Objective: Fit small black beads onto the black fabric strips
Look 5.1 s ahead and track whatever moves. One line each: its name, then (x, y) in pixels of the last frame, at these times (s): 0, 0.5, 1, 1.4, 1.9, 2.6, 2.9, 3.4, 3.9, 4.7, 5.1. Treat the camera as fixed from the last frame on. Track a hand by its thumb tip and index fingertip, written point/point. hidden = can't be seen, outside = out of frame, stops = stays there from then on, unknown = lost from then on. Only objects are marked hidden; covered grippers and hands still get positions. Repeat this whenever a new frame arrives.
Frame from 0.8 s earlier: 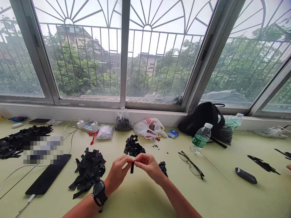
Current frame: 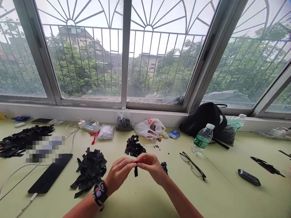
small black bead: hidden hidden hidden hidden hidden hidden hidden hidden (142, 157) (137, 163) (137, 161)
right hand: (138, 165)/(138, 163) (139, 164)/(138, 162) (138, 163)/(137, 162) (137, 164)/(137, 161) (139, 160)/(138, 158) (157, 150)/(158, 152) (160, 163)/(159, 164) (159, 166)/(159, 166) (143, 157)/(145, 155) (139, 164)/(142, 162) (139, 164)/(141, 163)

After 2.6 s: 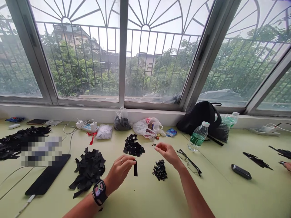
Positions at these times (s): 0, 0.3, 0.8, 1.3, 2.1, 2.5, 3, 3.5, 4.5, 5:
black fabric strip: (135, 168) (135, 168) (137, 172) (138, 172) (136, 170) (134, 169) (133, 166) (132, 165) (133, 161) hidden
small black bead: hidden hidden hidden (140, 155) (136, 161) (135, 160) (133, 159) (132, 161) (133, 159) hidden
left hand: (132, 165)/(136, 166) (131, 166)/(137, 166) (131, 170)/(139, 169) (133, 169)/(139, 169) (132, 168)/(137, 168) (132, 164)/(137, 161) (131, 161)/(135, 159) (133, 161)/(135, 161) (133, 158)/(134, 161) (127, 152)/(127, 154)
right hand: (155, 148)/(156, 150) (157, 161)/(157, 162) (157, 163)/(157, 164) (141, 155)/(143, 154) (138, 162)/(140, 160) (138, 162)/(139, 161) (136, 162)/(137, 160) (135, 163)/(135, 160) (134, 162)/(135, 160) (137, 160)/(134, 155)

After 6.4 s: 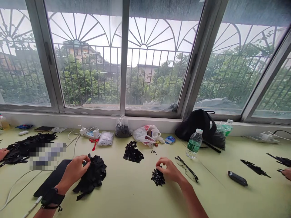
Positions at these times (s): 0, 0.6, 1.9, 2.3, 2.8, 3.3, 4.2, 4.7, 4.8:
black fabric strip: (89, 157) (96, 152) (131, 166) (131, 167) (132, 164) (132, 170) stops
small black bead: hidden (157, 169) (135, 161) (134, 161) (133, 164) (134, 165) stops
left hand: (90, 162)/(89, 164) (99, 155)/(95, 158) (133, 167)/(132, 160) (133, 166)/(132, 160) (134, 168)/(134, 163) (134, 168)/(133, 164) (134, 169)/(133, 165) (134, 167)/(135, 167) (134, 166)/(135, 167)
right hand: (158, 167)/(157, 169) (160, 170)/(159, 171) (136, 161)/(135, 161) (135, 163)/(134, 163) (132, 167)/(134, 165) (133, 168)/(135, 165) (134, 167)/(133, 167) (133, 166)/(133, 167) (133, 165)/(133, 166)

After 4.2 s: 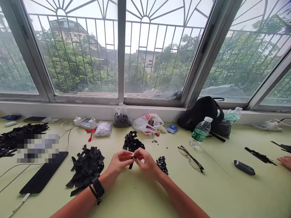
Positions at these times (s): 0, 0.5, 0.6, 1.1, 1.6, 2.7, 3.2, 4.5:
black fabric strip: (131, 163) (132, 163) (132, 163) (132, 162) (130, 162) (127, 157) (127, 158) (133, 163)
small black bead: (133, 157) (135, 157) (135, 157) (134, 156) (133, 156) hidden (135, 165) hidden
left hand: (135, 161)/(134, 155) (135, 159)/(136, 158) (135, 158)/(136, 158) (135, 158)/(135, 159) (134, 156)/(134, 159) (129, 151)/(127, 156) (131, 152)/(129, 156) (129, 162)/(126, 166)
right hand: (135, 158)/(134, 158) (134, 158)/(134, 158) (134, 157)/(134, 157) (134, 157)/(135, 158) (134, 157)/(134, 156) (133, 168)/(133, 168) (135, 157)/(134, 156) (137, 163)/(137, 159)

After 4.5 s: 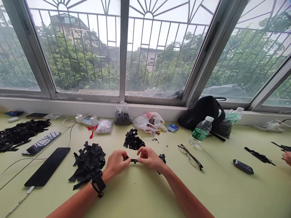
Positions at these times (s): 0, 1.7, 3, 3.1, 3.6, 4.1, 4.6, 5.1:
black fabric strip: (134, 160) (135, 160) (135, 166) stops
right hand: (137, 160)/(138, 157) (138, 168)/(135, 169) (160, 167)/(159, 170) (161, 168)/(160, 171) (160, 166)/(159, 170) (138, 154)/(139, 157) (137, 161)/(136, 160) (138, 162)/(134, 165)

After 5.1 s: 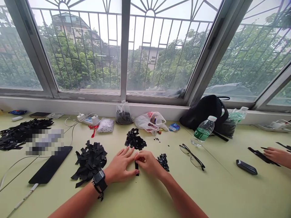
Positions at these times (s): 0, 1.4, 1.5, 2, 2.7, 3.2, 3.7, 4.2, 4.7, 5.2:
black fabric strip: (137, 167) (137, 167) (137, 167) (137, 167) (136, 168) (135, 157) (137, 157) (137, 153) hidden hidden
small black bead: (136, 160) (136, 159) (136, 160) (136, 159) (136, 156) (136, 154) (135, 154) (135, 153) hidden hidden
left hand: (138, 174)/(140, 154) (138, 173)/(140, 153) (138, 173)/(140, 153) (138, 173)/(140, 153) (135, 164)/(140, 155) (129, 152)/(133, 148) (136, 156)/(137, 156) (134, 151)/(135, 156) (132, 151)/(132, 151) (134, 158)/(135, 161)
right hand: (139, 162)/(135, 164) (140, 162)/(138, 164) (140, 162)/(137, 164) (140, 162)/(136, 164) (141, 164)/(136, 163) (137, 154)/(138, 157) (137, 154)/(137, 159) (138, 154)/(139, 153) (141, 152)/(140, 150) (138, 160)/(134, 154)

